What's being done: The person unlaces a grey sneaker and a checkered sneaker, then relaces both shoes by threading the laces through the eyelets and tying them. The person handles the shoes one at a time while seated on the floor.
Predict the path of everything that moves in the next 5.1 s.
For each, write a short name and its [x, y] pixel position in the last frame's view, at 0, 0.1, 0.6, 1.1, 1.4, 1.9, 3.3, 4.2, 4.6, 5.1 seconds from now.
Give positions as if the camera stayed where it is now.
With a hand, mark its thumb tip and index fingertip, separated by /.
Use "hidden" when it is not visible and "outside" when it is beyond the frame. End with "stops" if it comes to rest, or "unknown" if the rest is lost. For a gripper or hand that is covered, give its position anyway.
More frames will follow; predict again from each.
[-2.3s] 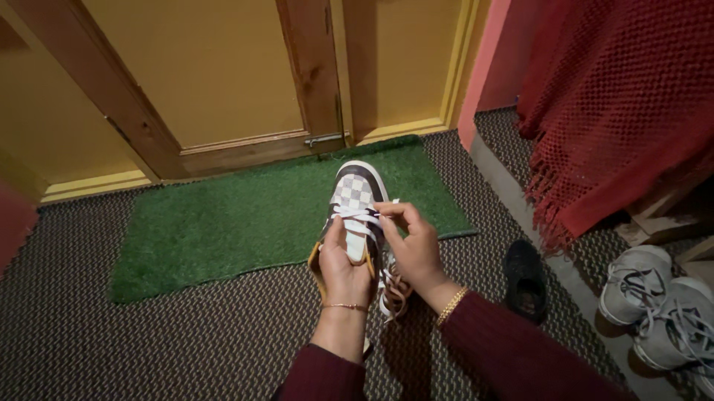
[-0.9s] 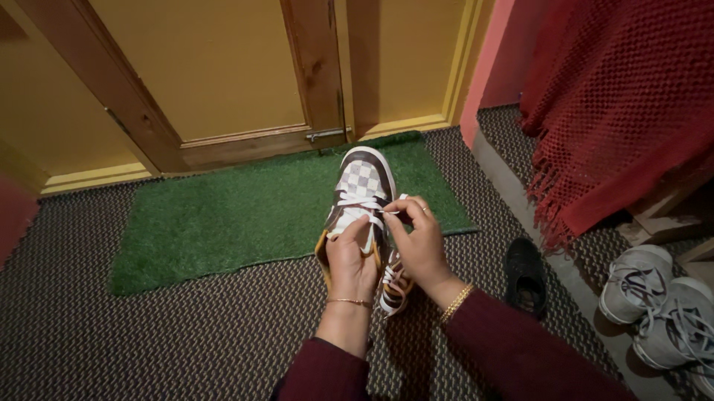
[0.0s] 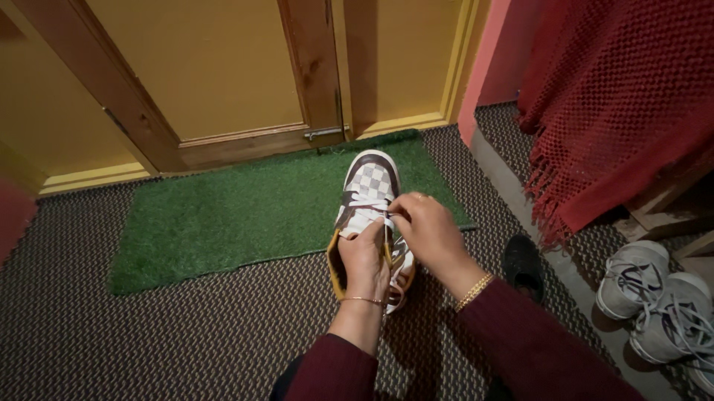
checkered sneaker: [366, 212] [367, 212] [363, 212] [367, 207] [365, 209] [366, 207] [345, 205] [359, 198] [373, 198] [379, 197]
white shoelace: [371, 207] [373, 208] [370, 206] [372, 200] [370, 202] [369, 202] [360, 198] [370, 201] [383, 199] [387, 198]
left hand: [380, 218]/[371, 206] [381, 218]/[372, 207] [382, 217]/[374, 205] [383, 222]/[377, 205] [380, 212]/[373, 203] [379, 216]/[372, 206] [377, 211]/[373, 207] [384, 207]/[375, 200] [396, 213]/[386, 197] [397, 212]/[394, 197]
right hand: [394, 217]/[396, 210] [396, 217]/[398, 211] [388, 217]/[391, 209] [389, 216]/[388, 202] [390, 217]/[387, 207] [385, 215]/[386, 207] [382, 204]/[395, 206] [404, 197]/[399, 197] [403, 201]/[402, 196] [406, 198]/[405, 194]

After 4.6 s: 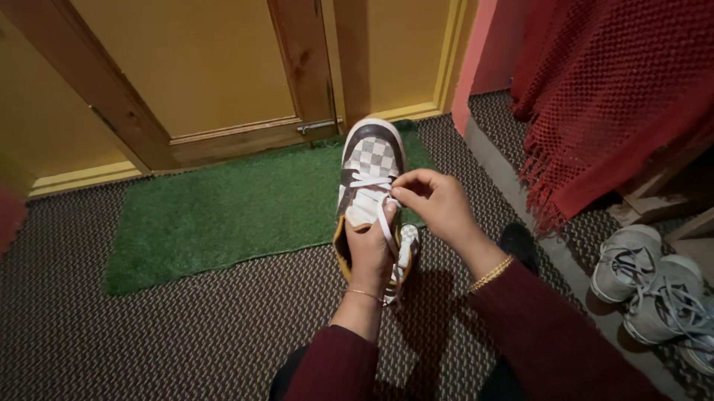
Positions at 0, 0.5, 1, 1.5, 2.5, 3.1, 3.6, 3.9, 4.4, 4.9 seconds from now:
left hand: [391, 205]/[380, 189] [391, 204]/[389, 190] [350, 201]/[375, 184] [357, 198]/[382, 180] [357, 199]/[383, 181] [368, 206]/[379, 194] [370, 213]/[377, 210] [371, 210]/[380, 209] [374, 207]/[375, 205] [370, 206]/[373, 201]
right hand: [398, 193]/[396, 188] [401, 190]/[399, 185] [398, 195]/[398, 189] [396, 195]/[392, 177] [396, 196]/[385, 184] [401, 192]/[397, 183] [394, 195]/[393, 193] [377, 209]/[387, 204] [399, 186]/[396, 192] [401, 191]/[403, 200]

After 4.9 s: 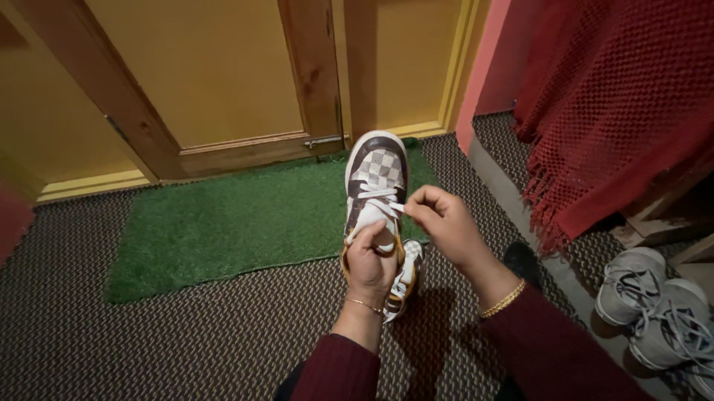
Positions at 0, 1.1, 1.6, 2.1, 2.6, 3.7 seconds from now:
checkered sneaker: [375, 197] [385, 206] [393, 197] [390, 199] [373, 189] [376, 191]
white shoelace: [382, 199] [390, 205] [404, 194] [400, 197] [379, 188] [385, 190]
left hand: [379, 219]/[381, 215] [374, 217]/[386, 205] [381, 223]/[393, 206] [403, 237]/[401, 226] [393, 232]/[396, 216] [386, 229]/[382, 224]
right hand: [409, 206]/[411, 214] [403, 213]/[411, 225] [422, 198]/[419, 208] [416, 208]/[424, 211] [396, 211]/[395, 188] [397, 214]/[400, 203]

